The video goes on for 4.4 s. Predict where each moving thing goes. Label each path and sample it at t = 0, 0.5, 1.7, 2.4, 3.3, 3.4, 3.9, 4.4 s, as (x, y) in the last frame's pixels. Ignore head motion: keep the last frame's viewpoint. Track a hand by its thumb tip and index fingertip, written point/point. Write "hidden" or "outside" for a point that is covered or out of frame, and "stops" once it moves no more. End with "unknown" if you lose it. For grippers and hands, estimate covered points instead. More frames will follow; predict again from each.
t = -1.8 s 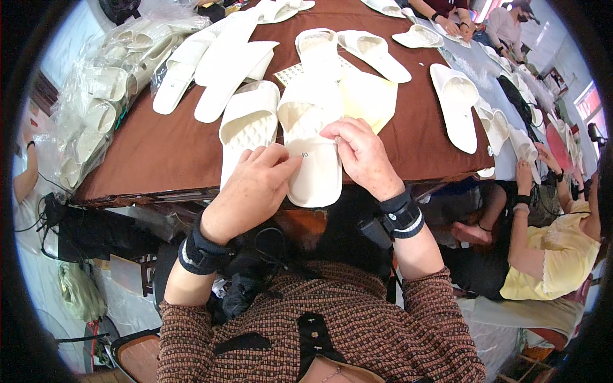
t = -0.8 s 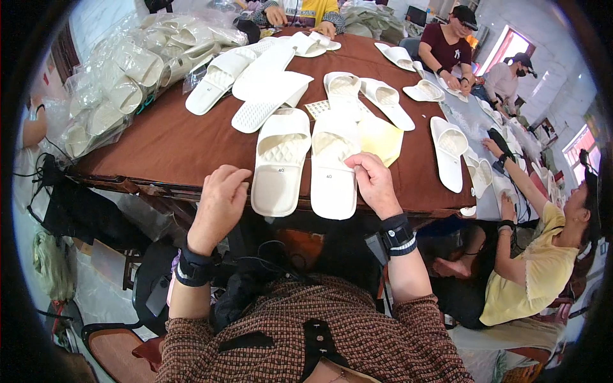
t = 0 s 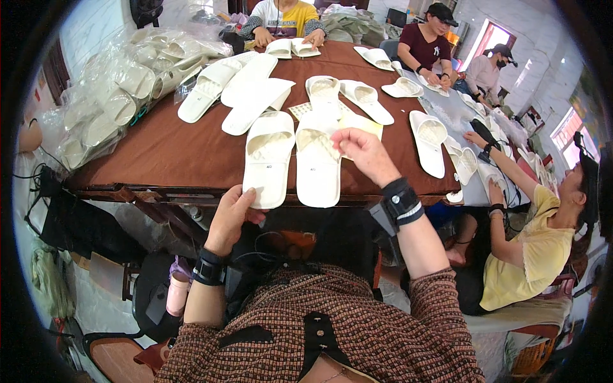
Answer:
white slide slipper: (268, 159) (269, 164) (394, 84) (396, 95) stops
white slide slipper: (318, 159) (319, 160) (438, 79) hidden hidden hidden hidden hidden
left hand: (253, 189)/(260, 192) (259, 198)/(264, 196) (376, 102)/(379, 104) (306, 115)/(307, 110) (212, 292)/(215, 298) (224, 313)/(225, 322) (236, 348)/(228, 347) (248, 363)/(234, 362)
right hand: (341, 144)/(332, 142) (314, 125)/(316, 113) (443, 73)/(442, 77) (404, 155)/(395, 152) (308, 234)/(308, 227) (306, 238)/(307, 228) (313, 248)/(318, 235) unknown

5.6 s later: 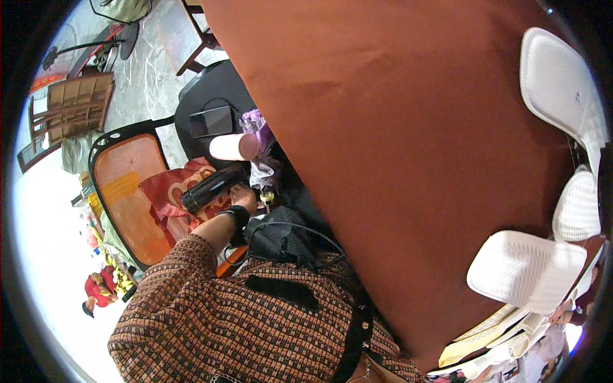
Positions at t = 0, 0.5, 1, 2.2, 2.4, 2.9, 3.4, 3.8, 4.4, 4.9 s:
white slide slipper: (525, 271) (525, 271) (525, 271) (555, 179) (573, 220) (476, 379) (472, 309) (471, 303) (493, 270) (547, 232)
white slide slipper: (565, 91) (565, 91) (565, 91) (565, 91) (565, 91) (468, 345) (469, 316) (469, 316) (499, 271) (459, 325)
left hand: (259, 204)/(243, 187) (242, 169)/(239, 171) (249, 146)/(245, 139) (504, 158)/(538, 115) (537, 201)/(545, 173) (448, 370)/(492, 317) (446, 310)/(462, 288) (466, 265)/(500, 246) (455, 235)/(502, 218) (476, 286)/(499, 246)

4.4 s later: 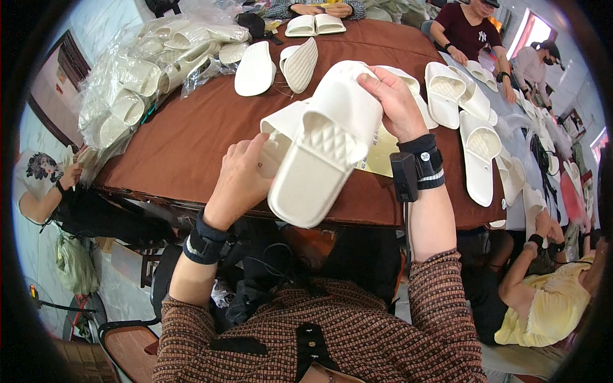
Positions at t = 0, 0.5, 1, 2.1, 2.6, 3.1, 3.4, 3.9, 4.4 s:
white slide slipper: (326, 144) (304, 96) (295, 112) (352, 176) (303, 157) (300, 143) (297, 142) (291, 145) (291, 145)
white slide slipper: (284, 134) (288, 161) (288, 161) (288, 161) (248, 154) (238, 152) stops
yellow sheet of size stickers: (379, 153) (379, 153) (379, 153) (379, 153) (379, 153) (379, 153) (379, 153) (368, 156) (368, 164)
left hand: (281, 176)/(270, 136) (261, 150)/(262, 136) (189, 138)/(246, 122) (330, 239)/(355, 222) (291, 215)/(310, 191) (315, 201)/(318, 171) (317, 205)/(318, 173) (337, 209)/(341, 177) (344, 195)/(334, 161)
right hand: (360, 76)/(347, 73) (367, 74)/(359, 68) (355, 84)/(350, 65) (370, 114)/(360, 109) (358, 109)/(352, 109) (382, 79)/(371, 75) (410, 154)/(407, 132) (368, 180)/(384, 167) (371, 199)/(366, 188)

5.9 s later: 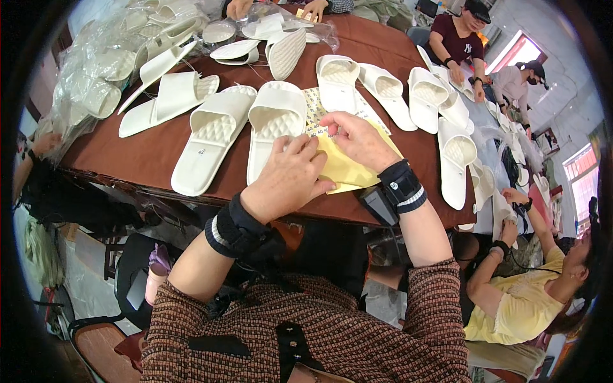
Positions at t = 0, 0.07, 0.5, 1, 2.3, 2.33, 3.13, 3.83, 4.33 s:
yellow sheet of size stickers: (351, 161) (351, 159) (349, 158) (350, 159) (340, 150) stops
right hand: (339, 137)/(325, 122) (339, 136)/(325, 121) (339, 134)/(324, 119) (340, 134)/(323, 119) (345, 133)/(331, 114) (342, 135)/(327, 116) (295, 144)/(283, 134) (299, 151)/(286, 139) (304, 147)/(290, 134)

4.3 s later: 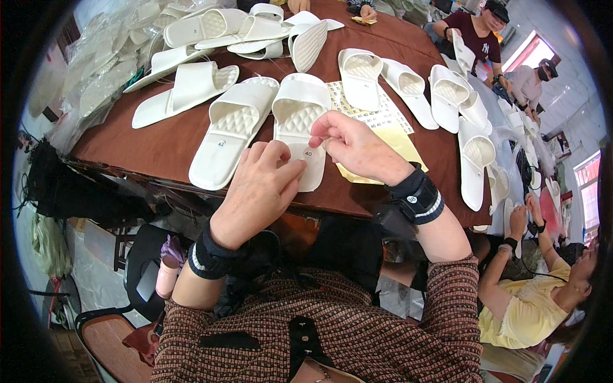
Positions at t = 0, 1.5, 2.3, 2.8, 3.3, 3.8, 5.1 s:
white slide slipper: (300, 127) (300, 127) (300, 127) (300, 127) (312, 135) (411, 112) hidden
white slide slipper: (232, 129) (232, 129) (232, 129) (232, 129) (251, 127) (362, 86) hidden
white slide slipper: (186, 93) (186, 93) (186, 93) (186, 93) (186, 93) (186, 93) (227, 134)
right hand: (328, 144)/(314, 131) outside (324, 113)/(312, 85) (268, 104)/(242, 106) (267, 107)/(274, 106) (402, 72)/(394, 66) (403, 150)/(396, 135)

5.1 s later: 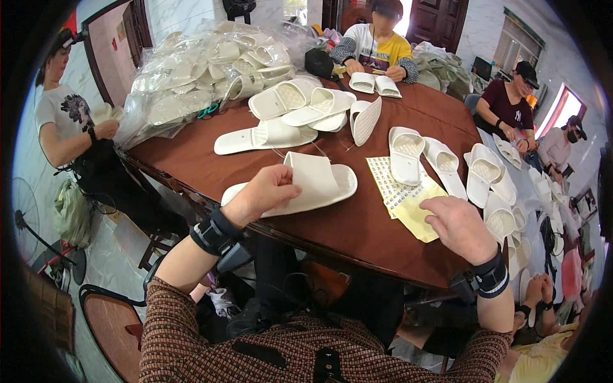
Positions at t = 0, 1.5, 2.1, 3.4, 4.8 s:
yellow sheet of size stickers: (420, 207) (420, 207) (420, 207) (432, 209) (404, 221)
white slide slipper: (295, 187) (323, 209) (330, 214) (352, 206) (352, 208)
white slide slipper: (265, 138) (297, 163) (299, 178) stops
left hand: (299, 193)/(304, 184) (266, 197)/(265, 180) (278, 230)/(278, 211) (331, 273)/(327, 232) (332, 272)/(327, 232)
right hand: (431, 220)/(427, 208) (354, 239)/(344, 203) (411, 231)/(411, 214) (424, 240)/(427, 228) (402, 199)/(394, 191)

